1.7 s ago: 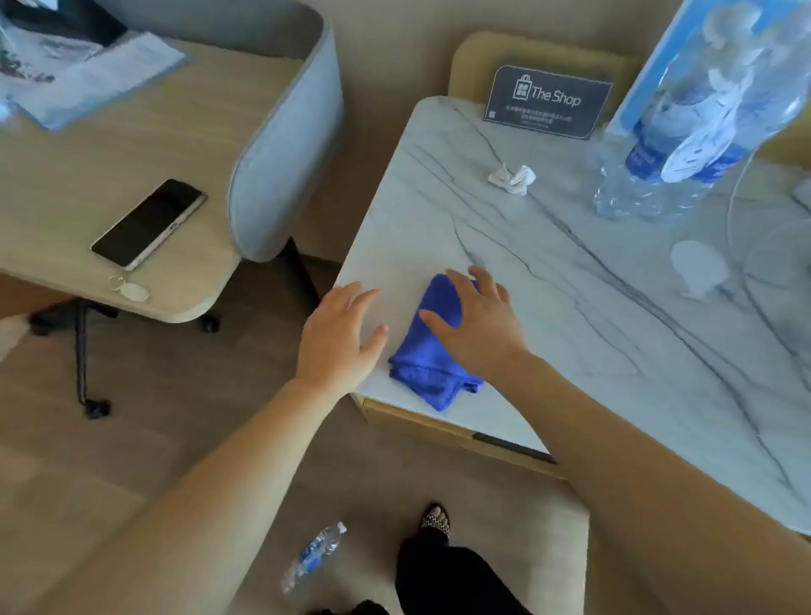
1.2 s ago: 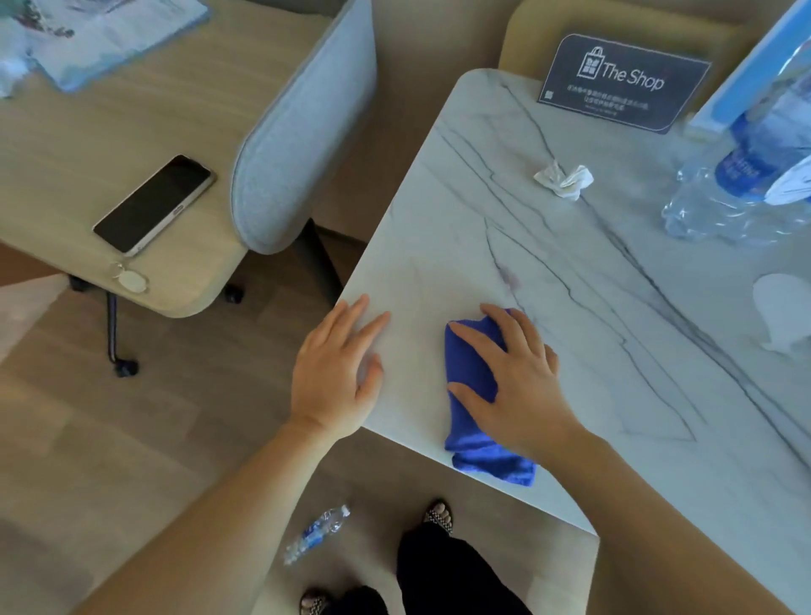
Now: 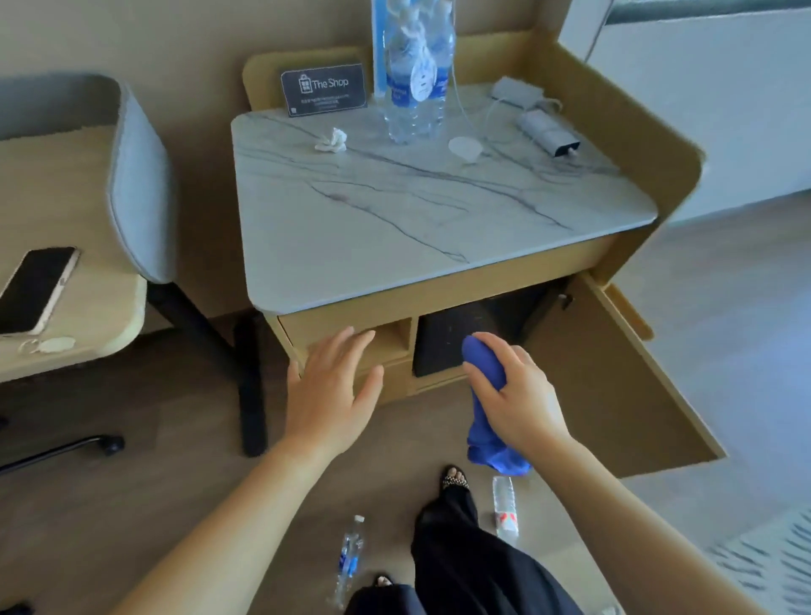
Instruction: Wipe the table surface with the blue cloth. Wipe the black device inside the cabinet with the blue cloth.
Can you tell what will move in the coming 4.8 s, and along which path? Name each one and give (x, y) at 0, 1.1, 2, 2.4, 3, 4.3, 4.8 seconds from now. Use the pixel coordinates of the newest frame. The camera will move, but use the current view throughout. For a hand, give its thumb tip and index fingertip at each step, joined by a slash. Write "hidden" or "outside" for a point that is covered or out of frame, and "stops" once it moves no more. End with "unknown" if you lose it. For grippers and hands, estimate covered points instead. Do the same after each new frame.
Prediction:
blue cloth: (490, 406) (601, 366) (542, 344) (534, 326) (529, 312) (535, 299) (533, 305)
left hand: (377, 361)/(372, 330) (551, 317)/(541, 307) (527, 308)/(531, 288) (524, 296)/(528, 284) (523, 295)/(527, 284) (516, 293)/(515, 285) (519, 292)/(520, 284)
right hand: (468, 361)/(473, 330) (591, 336)/(597, 321) (543, 327)/(544, 319) (537, 316)/(545, 307) (532, 304)/(541, 298) (546, 289)/(555, 283) (541, 297)/(549, 290)

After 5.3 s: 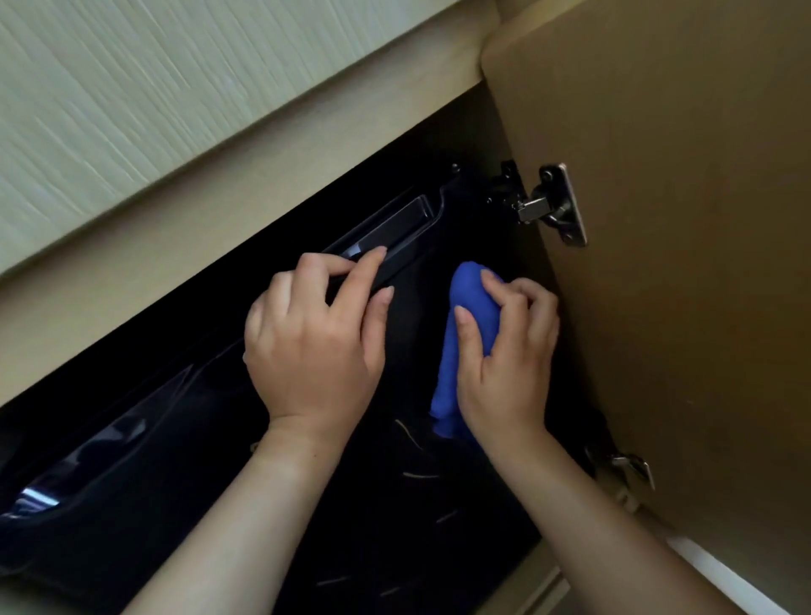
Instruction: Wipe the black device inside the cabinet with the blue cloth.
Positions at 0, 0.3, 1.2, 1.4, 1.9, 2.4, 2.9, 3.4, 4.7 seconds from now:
blue cloth: (465, 342) (460, 332) (470, 346) (493, 383) (494, 384) (479, 403) (504, 409) (514, 431) (524, 456)
left hand: (370, 277)/(359, 244) (372, 278)/(363, 244) (414, 263)/(394, 226) (412, 263)/(390, 225) (413, 267)/(391, 228) (431, 310)/(414, 242) (432, 309)/(420, 245) (435, 313)/(434, 255) (476, 370)/(484, 321)
right hand: (464, 307)/(487, 277) (465, 292)/(489, 265) (474, 314)/(495, 286) (501, 347)/(523, 324) (503, 352)/(522, 332) (488, 367)/(507, 341) (514, 376)/(533, 353) (527, 389)/(541, 369) (540, 417)/(554, 403)

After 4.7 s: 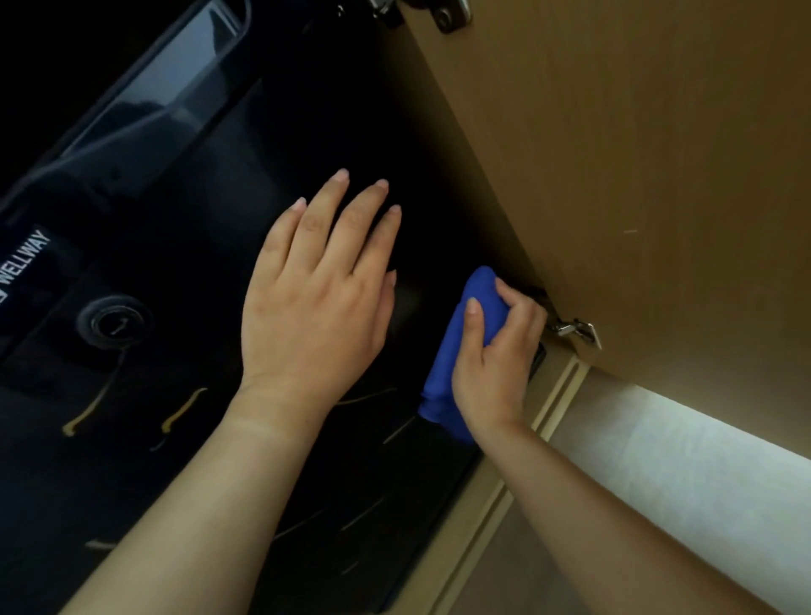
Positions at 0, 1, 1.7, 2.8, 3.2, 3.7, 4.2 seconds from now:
blue cloth: (464, 349) (489, 394) (484, 360) (496, 381) (503, 419) (476, 390) (350, 275)
left hand: (380, 260)/(376, 194) (420, 292)/(423, 245) (420, 287)/(421, 244) (436, 310)/(440, 273) (436, 309)/(439, 270) (437, 314)/(439, 276) (189, 335)/(141, 256)
right hand: (473, 301)/(488, 284) (501, 343)/(514, 326) (497, 316)/(511, 298) (518, 336)/(528, 325) (523, 371)/(534, 362) (499, 330)/(507, 324) (325, 225)/(342, 183)

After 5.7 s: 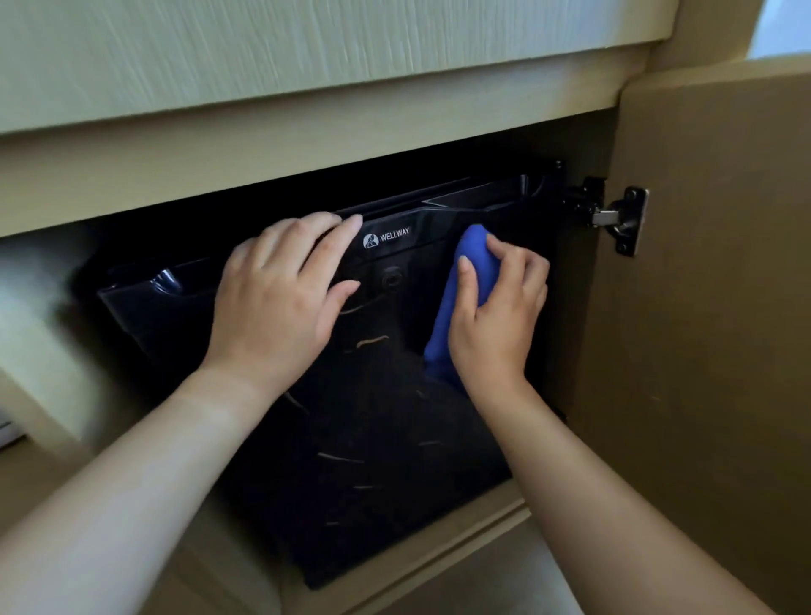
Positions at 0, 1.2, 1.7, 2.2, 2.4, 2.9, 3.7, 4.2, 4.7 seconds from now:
blue cloth: (460, 297) (433, 321) (406, 330) (377, 352) (381, 348) (385, 330) (379, 294) (343, 304) (309, 319)
left hand: (346, 273)/(341, 208) (345, 270)/(341, 217) (300, 290)/(282, 239) (299, 293)/(280, 239) (279, 297)/(266, 245) (273, 297)/(261, 249) (271, 297)/(263, 248) (275, 297)/(265, 246) (224, 300)/(226, 262)
right hand: (465, 260)/(485, 243) (435, 293)/(454, 270) (400, 299)/(419, 273) (364, 327)/(380, 297) (374, 316)/(394, 289) (386, 298)/(408, 276) (378, 261)/(400, 240) (333, 271)/(351, 240) (297, 287)/(314, 253)

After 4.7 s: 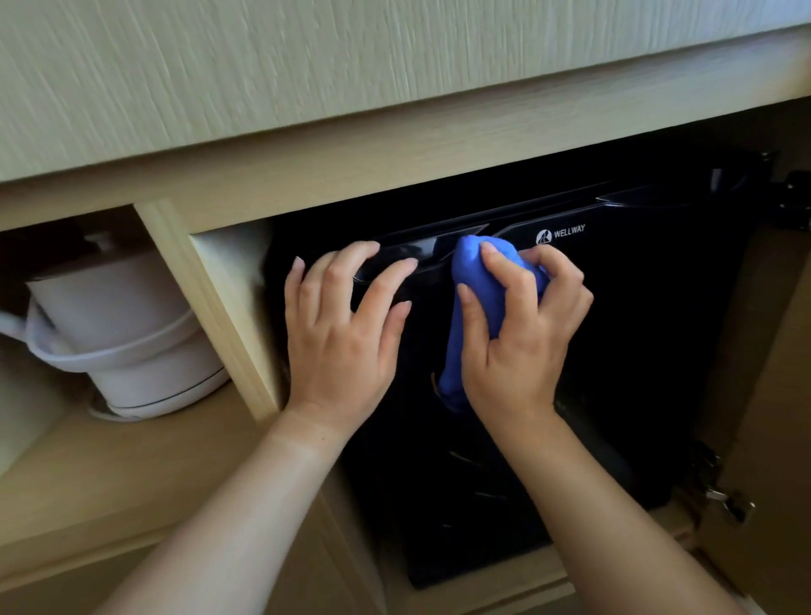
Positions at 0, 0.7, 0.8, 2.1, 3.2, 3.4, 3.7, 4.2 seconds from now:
blue cloth: (479, 313) (493, 364) (512, 383) (526, 401) (574, 422) (595, 407) (553, 432) (572, 497)
left hand: (396, 289)/(398, 253) (395, 294)/(397, 252) (397, 296)/(398, 253) (497, 288)/(503, 227) (571, 308)/(596, 269) (573, 309)/(600, 271) (575, 309)/(599, 272) (572, 374)/(592, 343)
right hand: (468, 280)/(491, 246) (479, 343)/(495, 310) (499, 360)/(518, 330) (537, 373)/(560, 353) (588, 394)/(610, 384) (623, 385)/(637, 378) (567, 408)/(590, 398) (613, 469)/(630, 467)

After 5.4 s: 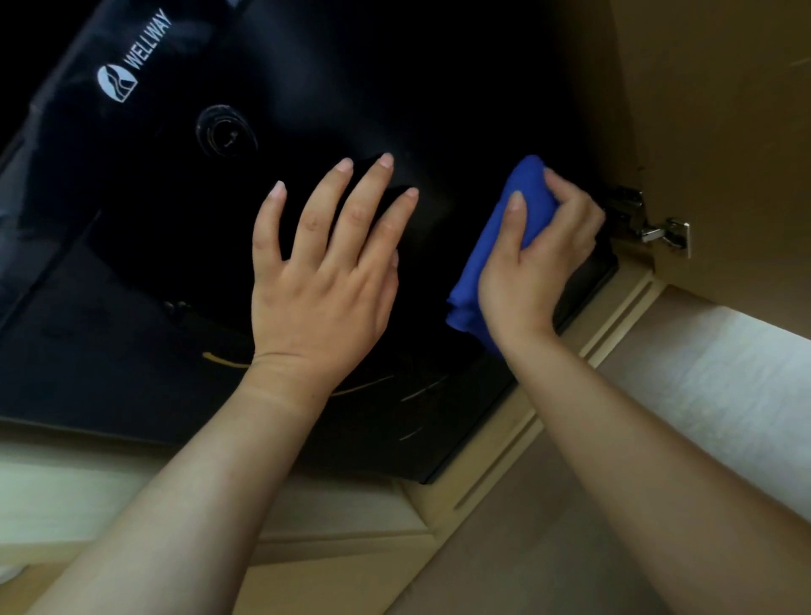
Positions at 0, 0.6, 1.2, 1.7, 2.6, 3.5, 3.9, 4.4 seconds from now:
blue cloth: (501, 247) (500, 329) (157, 279) (138, 263) (206, 371) (164, 428) (62, 438) (57, 432)
left hand: (380, 241)/(394, 179) (382, 261)/(379, 190) outside outside outside (86, 528)/outside (76, 538)/outside (76, 538)/outside
right hand: (518, 199)/(542, 181) (501, 283)/(519, 252) (99, 239)/(91, 166) (82, 226)/(60, 158) (164, 356)/(137, 306) (126, 409)/(85, 377) (14, 428)/outside (2, 420)/outside

